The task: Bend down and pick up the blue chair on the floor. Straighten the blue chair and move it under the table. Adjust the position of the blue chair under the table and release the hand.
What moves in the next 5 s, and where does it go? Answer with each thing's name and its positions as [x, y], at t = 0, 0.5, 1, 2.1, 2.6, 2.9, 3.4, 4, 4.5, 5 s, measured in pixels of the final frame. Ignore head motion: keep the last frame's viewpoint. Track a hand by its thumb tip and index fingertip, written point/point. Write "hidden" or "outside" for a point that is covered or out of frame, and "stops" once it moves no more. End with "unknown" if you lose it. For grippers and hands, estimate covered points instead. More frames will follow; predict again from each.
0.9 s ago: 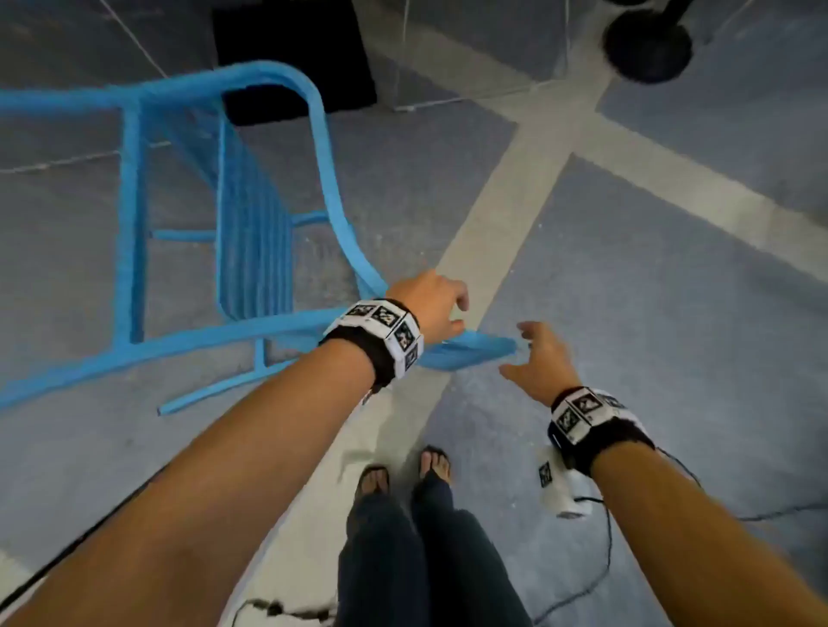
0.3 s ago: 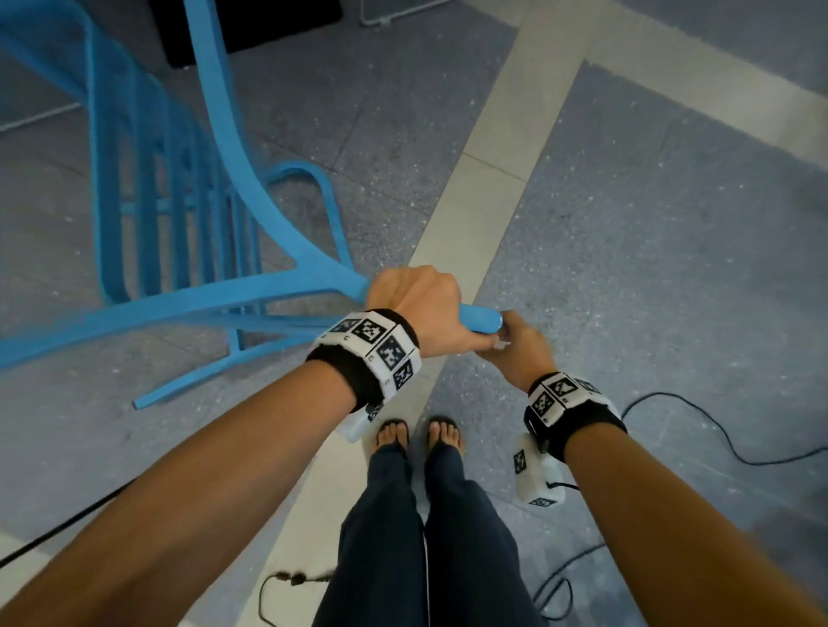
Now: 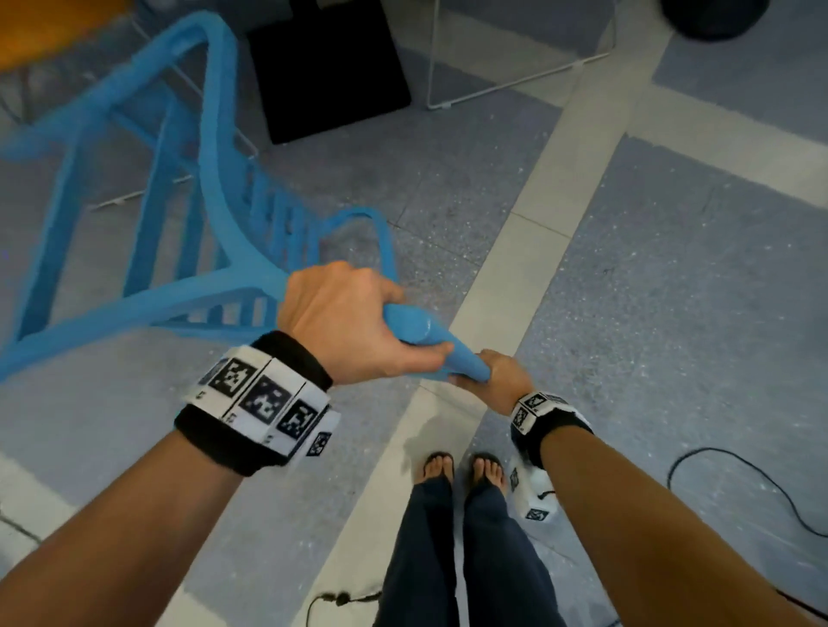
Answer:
blue slatted chair: [252, 239] [142, 292] [131, 372] [235, 379] [250, 215] [208, 110] outside outside outside outside
left hand: [454, 349]/[377, 341] [248, 419]/[242, 467] outside [179, 577]/[128, 527] [195, 339]/[150, 341] [157, 198]/[120, 224] [125, 44]/[95, 92] [129, 46]/[94, 89] [131, 24]/[111, 81] outside
right hand: [449, 381]/[463, 376] [429, 359]/[457, 345] [264, 490]/[364, 438] [290, 517]/[369, 488] [279, 300]/[348, 258] [245, 177]/[301, 138] [204, 44]/[258, 5] outside outside outside

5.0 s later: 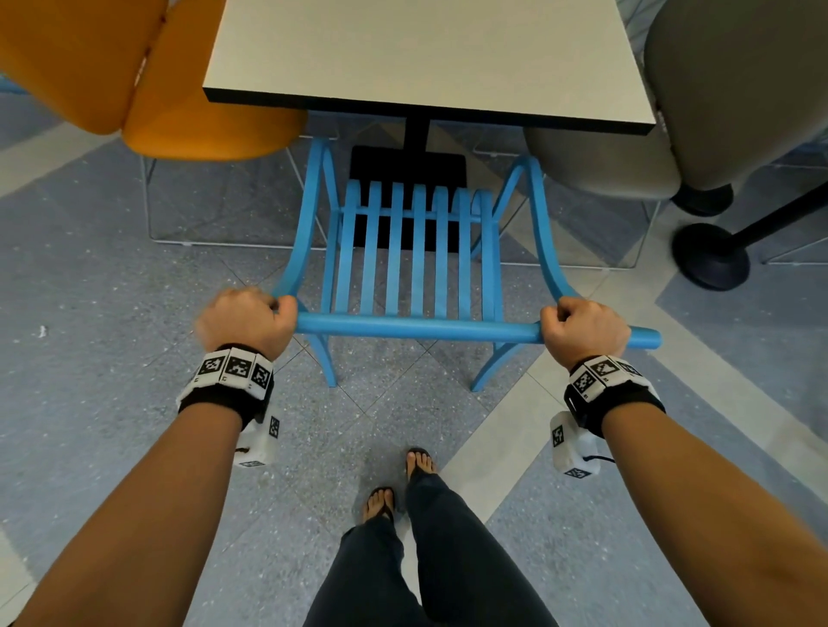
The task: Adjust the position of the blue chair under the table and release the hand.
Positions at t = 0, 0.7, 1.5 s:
blue slatted chair: [417, 268] [415, 268] [410, 289]
left hand: [284, 300]/[270, 327] [276, 298]/[264, 326] [295, 327]/[272, 315]
right hand: [551, 310]/[557, 335] [547, 309]/[554, 334] [535, 332]/[540, 334]

